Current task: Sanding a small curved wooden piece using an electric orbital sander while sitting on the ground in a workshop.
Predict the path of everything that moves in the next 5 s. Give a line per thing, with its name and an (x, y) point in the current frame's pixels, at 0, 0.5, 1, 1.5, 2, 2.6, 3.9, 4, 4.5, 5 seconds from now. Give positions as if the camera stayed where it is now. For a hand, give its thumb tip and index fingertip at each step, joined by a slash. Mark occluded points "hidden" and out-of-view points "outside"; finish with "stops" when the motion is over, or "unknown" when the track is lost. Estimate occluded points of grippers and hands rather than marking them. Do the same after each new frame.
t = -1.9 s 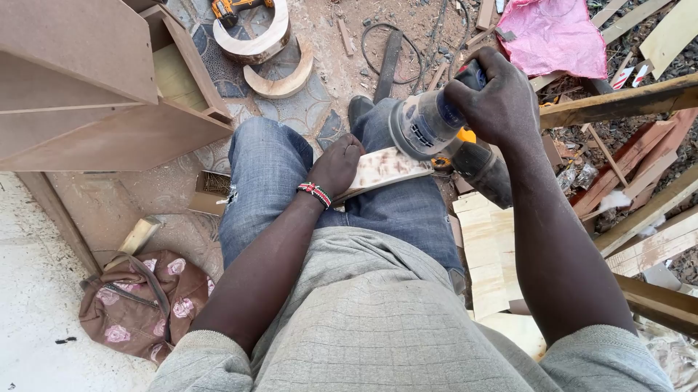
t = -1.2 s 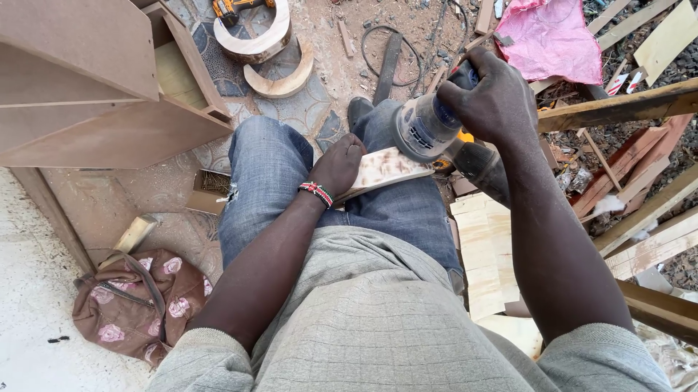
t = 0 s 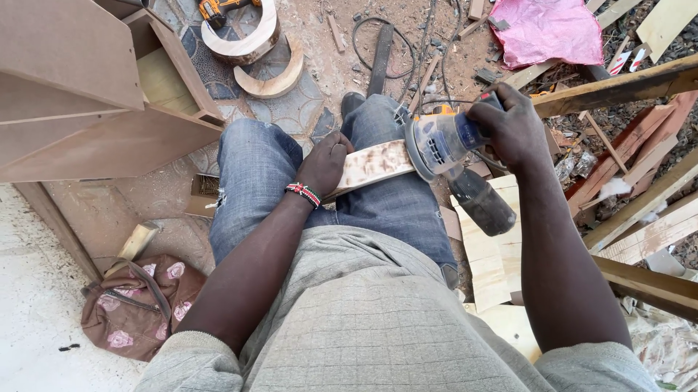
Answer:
blue and grey orbital sander: (449, 138) (444, 134) (426, 111) (425, 109) (438, 122) (451, 147) (449, 133) (446, 134) (428, 136) (425, 141)
curved pale wooden piece: (368, 167) (365, 168) (370, 169) (370, 167) (369, 167) (367, 166) (359, 168) (356, 164) (347, 166) (342, 164)
left hand: (342, 150)/(352, 153) (341, 150)/(350, 154) (342, 150)/(348, 156) (342, 149)/(348, 155) (340, 149)/(346, 155) (338, 149)/(346, 153) (358, 122)/(351, 131) (351, 114)/(349, 119) (315, 122)/(302, 165) (315, 123)/(304, 159)
right hand: (470, 109)/(477, 103) (465, 107)/(470, 101) (449, 81)/(457, 71) (446, 80)/(453, 69) (468, 95)/(471, 90) (474, 122)/(480, 117) (458, 121)/(476, 98) (455, 121)/(472, 100) (450, 118)/(453, 100) (450, 121)/(448, 104)

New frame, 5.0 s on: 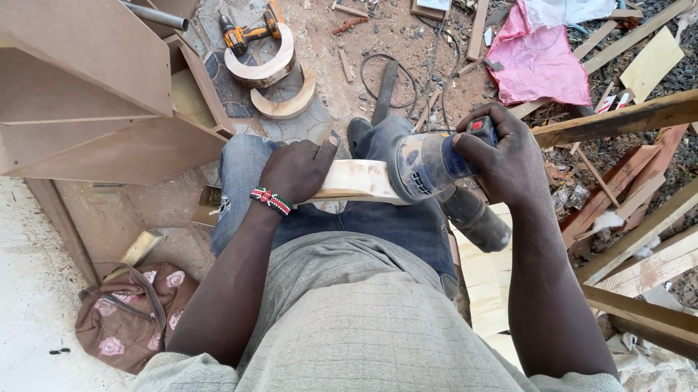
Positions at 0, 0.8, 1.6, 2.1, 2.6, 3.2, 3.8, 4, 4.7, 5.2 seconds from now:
blue and grey orbital sander: (434, 163) (416, 154) (404, 145) (400, 145) (393, 144) (377, 146) (388, 150) (386, 154) (383, 152) (395, 149)
left hand: (329, 140)/(315, 174) (327, 145)/(328, 148) (321, 154)/(326, 151) (316, 164)/(328, 167) (321, 171)/(328, 173) (322, 170)/(328, 173) (316, 171)/(319, 176) stops
right hand: (458, 146)/(457, 130) (432, 135)/(441, 121) (420, 121)/(430, 92) (413, 119)/(421, 92) (402, 119)/(413, 87) (375, 127)/(391, 91) (394, 133)/(410, 97) (398, 137)/(410, 106) (392, 133)/(408, 100) (409, 133)/(426, 97)

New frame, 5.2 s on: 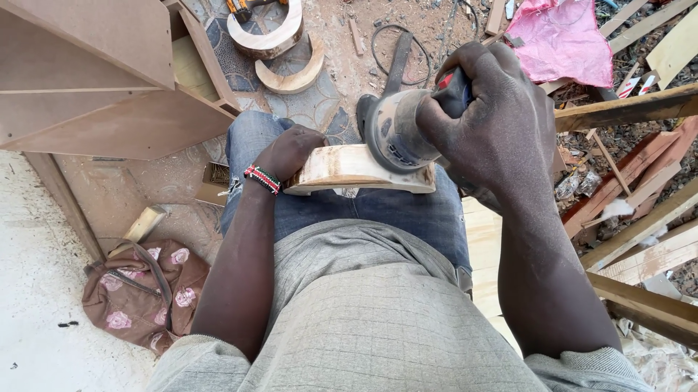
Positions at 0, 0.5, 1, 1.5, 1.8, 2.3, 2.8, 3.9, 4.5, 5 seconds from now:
blue and grey orbital sander: (412, 126) (421, 133) (428, 129) (426, 134) (427, 132) (431, 126) (433, 131) (443, 130) (452, 138) (447, 132)
left hand: (319, 151)/(325, 153) (319, 151)/(323, 155) (314, 150)/(322, 149) (314, 151)/(318, 151) (316, 151)/(320, 151) (313, 150)/(321, 148) (310, 151)/(315, 149) (305, 150)/(314, 144) stops
right hand: (428, 109)/(449, 69) (440, 112)/(461, 76) (453, 110)/(470, 76) (451, 118)/(470, 88) (451, 112)/(469, 80) (457, 107)/(474, 79) (465, 108)/(474, 91) (473, 109)/(480, 91) (482, 117)/(490, 103) (480, 111)/(487, 94)

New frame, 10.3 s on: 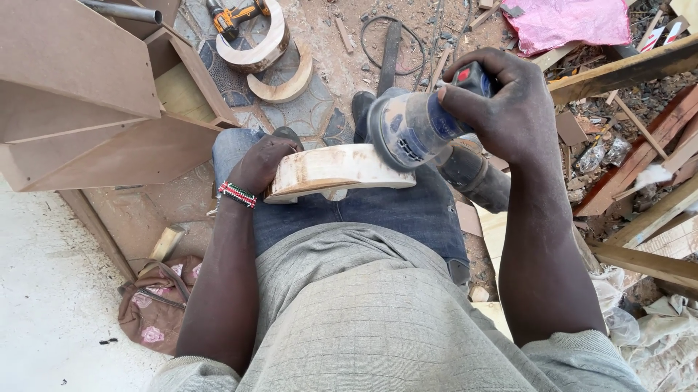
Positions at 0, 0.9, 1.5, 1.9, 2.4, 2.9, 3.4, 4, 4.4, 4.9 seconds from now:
blue and grey orbital sander: (419, 124) (408, 121) (407, 122) (414, 125) (449, 111) (534, 57) (557, 66) (542, 122) (515, 128) (550, 106)
curved pale wooden piece: (340, 171) (339, 169) (336, 167) (337, 162) (357, 156) (367, 146) (412, 158) stops
left hand: (292, 161)/(300, 155) (288, 157)/(299, 150) (286, 155)/(295, 147) (286, 134)/(298, 150) (347, 192)/(321, 128) (350, 195)/(332, 158) (428, 203)/(435, 167) (492, 281)/(494, 269) (487, 277)/(480, 267) (526, 331)/(552, 330)
right hand: (446, 100)/(449, 77) (429, 94)/(438, 74) (435, 96)/(443, 77) (438, 100)/(451, 82) (474, 89)/(490, 73) (574, 49)/(603, 29) (610, 51)/(634, 35) (576, 99)/(591, 74) (546, 104)/(551, 81) (587, 82)/(604, 43)

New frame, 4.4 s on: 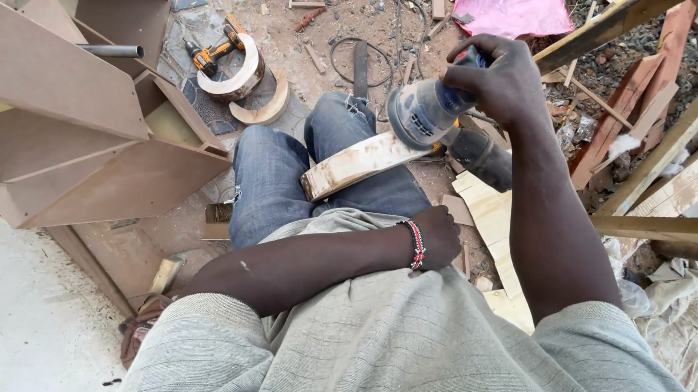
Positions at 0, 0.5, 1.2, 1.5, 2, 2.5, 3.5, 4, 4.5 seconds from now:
blue and grey orbital sander: (432, 107) (457, 84) (387, 90) (378, 94) (390, 80) (411, 81) (410, 69) (404, 77) (414, 78)
curved pale wooden piece: (363, 161) (363, 161) (363, 161) (363, 161) (363, 161) (363, 161) (363, 161) (369, 137) (384, 127)
black smartphone: hidden (502, 299) (171, 249) (130, 260) (65, 224) (57, 156) (57, 127) (40, 148) (40, 148)
left hand: (445, 255)/(438, 248) (473, 290)/(496, 285) (152, 290)/(142, 282) (121, 300)/(122, 278) (75, 258)/(72, 247) (67, 176)/(66, 180) (85, 136)/(42, 141) (323, 156)/(301, 118) (358, 151)/(326, 129)
right hand: (452, 81)/(453, 62) (479, 58)/(487, 24) (390, 57)/(383, 42) (376, 62)/(376, 48) (389, 43)/(386, 30) (413, 45)/(409, 37) (411, 37)/(406, 24) (404, 42)/(399, 29) (415, 44)/(418, 40)

